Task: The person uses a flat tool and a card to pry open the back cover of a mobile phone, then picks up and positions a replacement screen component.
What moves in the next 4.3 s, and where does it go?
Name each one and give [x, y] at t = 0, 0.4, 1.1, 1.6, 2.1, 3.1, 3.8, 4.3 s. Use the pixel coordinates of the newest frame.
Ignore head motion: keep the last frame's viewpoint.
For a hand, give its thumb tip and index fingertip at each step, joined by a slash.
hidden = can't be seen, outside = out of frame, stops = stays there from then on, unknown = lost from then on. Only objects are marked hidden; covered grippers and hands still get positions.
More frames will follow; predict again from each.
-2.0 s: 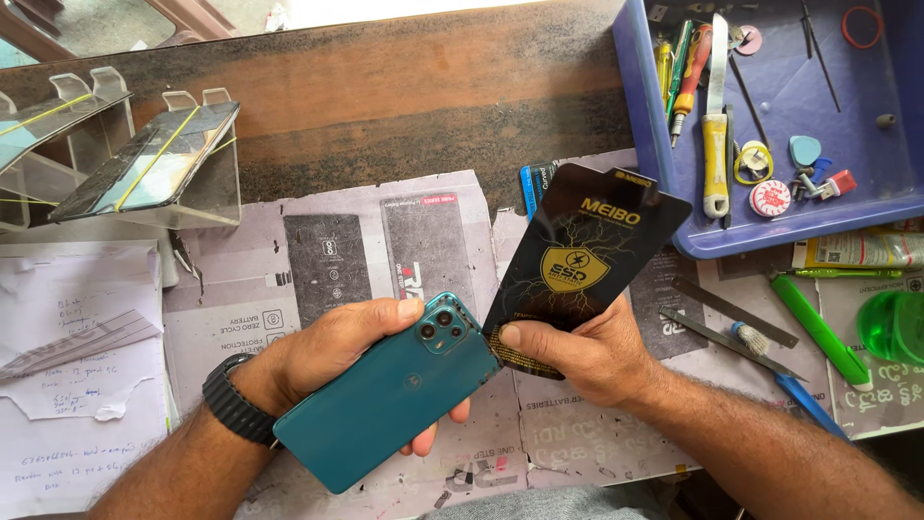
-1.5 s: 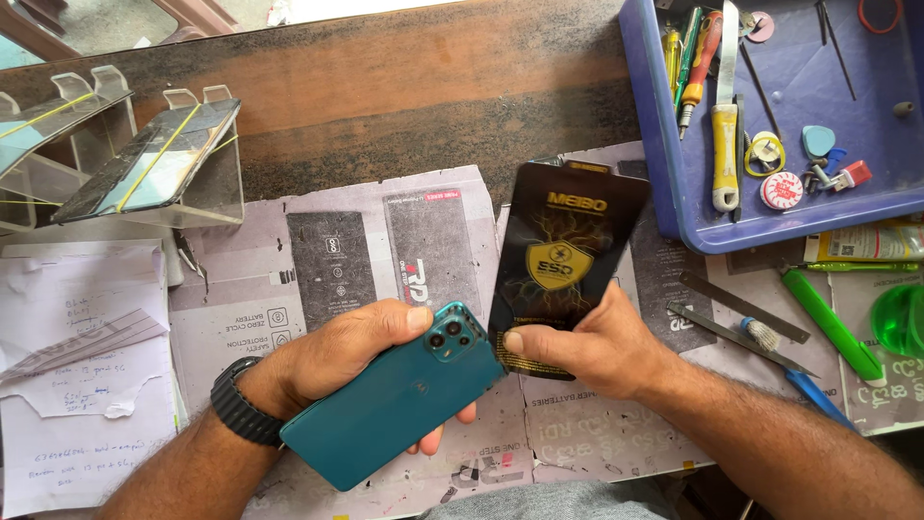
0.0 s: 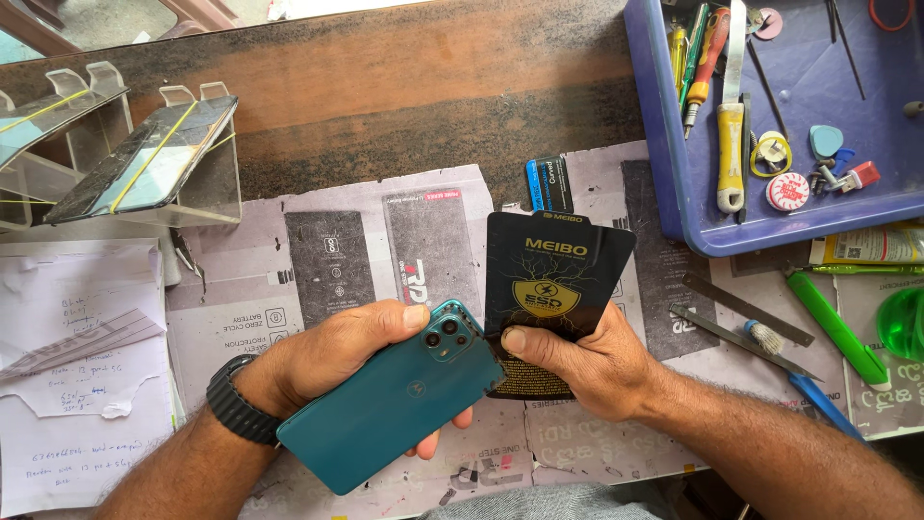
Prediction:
left hand: [420, 309]/[467, 375] [422, 310]/[468, 380] [431, 316]/[471, 381] [422, 309]/[470, 376] [422, 310]/[470, 379] [420, 304]/[474, 372] [435, 326]/[470, 392] [431, 317]/[471, 377]

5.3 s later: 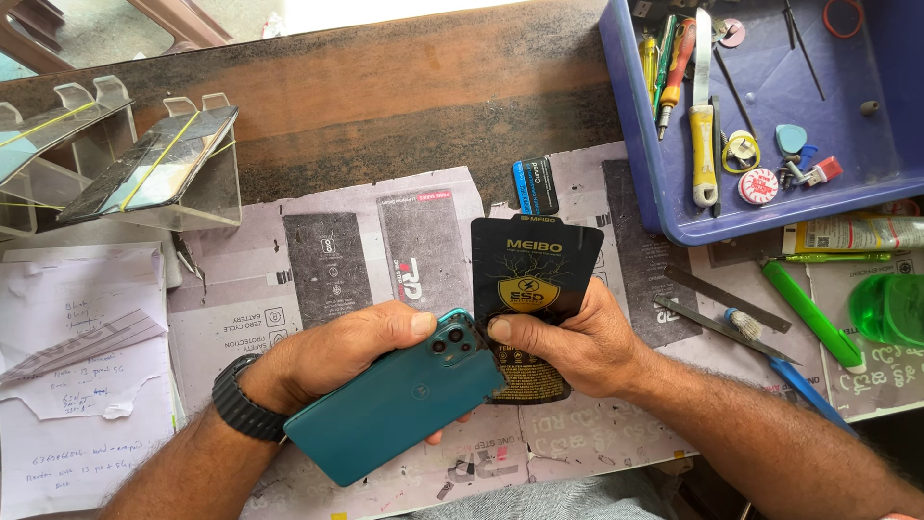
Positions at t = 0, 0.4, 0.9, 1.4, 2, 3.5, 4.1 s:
black MEIBO screen protector card: [530, 303] [528, 306] [521, 313] [523, 318] [529, 317] [526, 304] [525, 325]
left hand: [428, 317]/[468, 377] [428, 316]/[469, 376] [426, 316]/[466, 377] [430, 319]/[469, 381] [437, 327]/[472, 387] [431, 336]/[455, 400] [436, 339]/[455, 402]

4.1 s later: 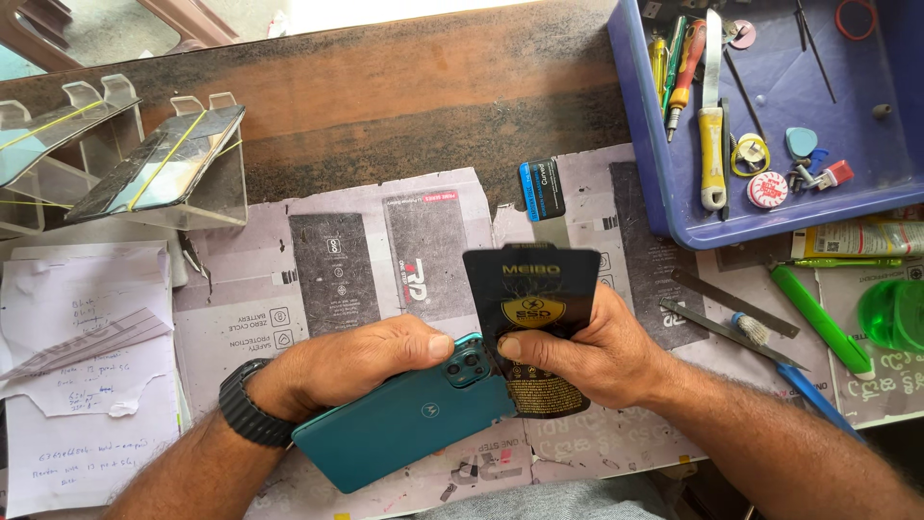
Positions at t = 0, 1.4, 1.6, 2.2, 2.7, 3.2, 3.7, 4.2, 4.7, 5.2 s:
black MEIBO screen protector card: [534, 322] [543, 328] [538, 334] [534, 338] [544, 328] [538, 342] [529, 356] [525, 358] [533, 374] [538, 366]
left hand: [444, 335]/[462, 398] [443, 337]/[448, 402] [446, 342]/[454, 402] [450, 348]/[453, 407] [441, 336]/[447, 405] [443, 345]/[454, 406] [452, 370]/[461, 418] [462, 370]/[462, 426] [461, 371]/[461, 438] [456, 357]/[468, 423]
right hand: [510, 350]/[499, 336] [512, 351]/[499, 337] [511, 356]/[501, 338] [509, 357]/[496, 343] [515, 352]/[502, 338] [514, 367]/[498, 346] [510, 374]/[501, 366] [504, 378]/[495, 368] [512, 391]/[521, 382] [518, 382]/[530, 372]

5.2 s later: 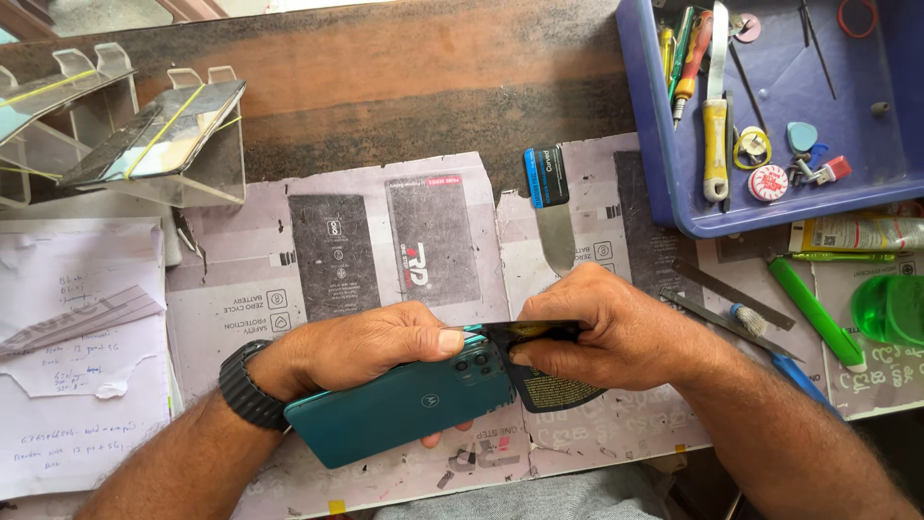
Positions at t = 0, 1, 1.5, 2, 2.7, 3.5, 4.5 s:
teal Motorola phone: [401, 403] [402, 383] [403, 386] [406, 398] [407, 403] [405, 376] [415, 346]
black MEIBO screen protector card: [540, 347] [535, 318] [529, 309] [531, 325] [534, 329] [532, 293] [529, 265]
left hand: [458, 337]/[468, 404] [445, 304]/[475, 375] [444, 307]/[471, 379] [452, 324]/[473, 392] [458, 337]/[460, 400] [440, 287]/[481, 359] [405, 242]/[476, 295]
right hand: [520, 363]/[531, 352] [517, 348]/[490, 307] [510, 339]/[488, 314] [512, 356]/[492, 332] [513, 357]/[497, 335] [517, 326]/[492, 301] [531, 288]/[501, 260]

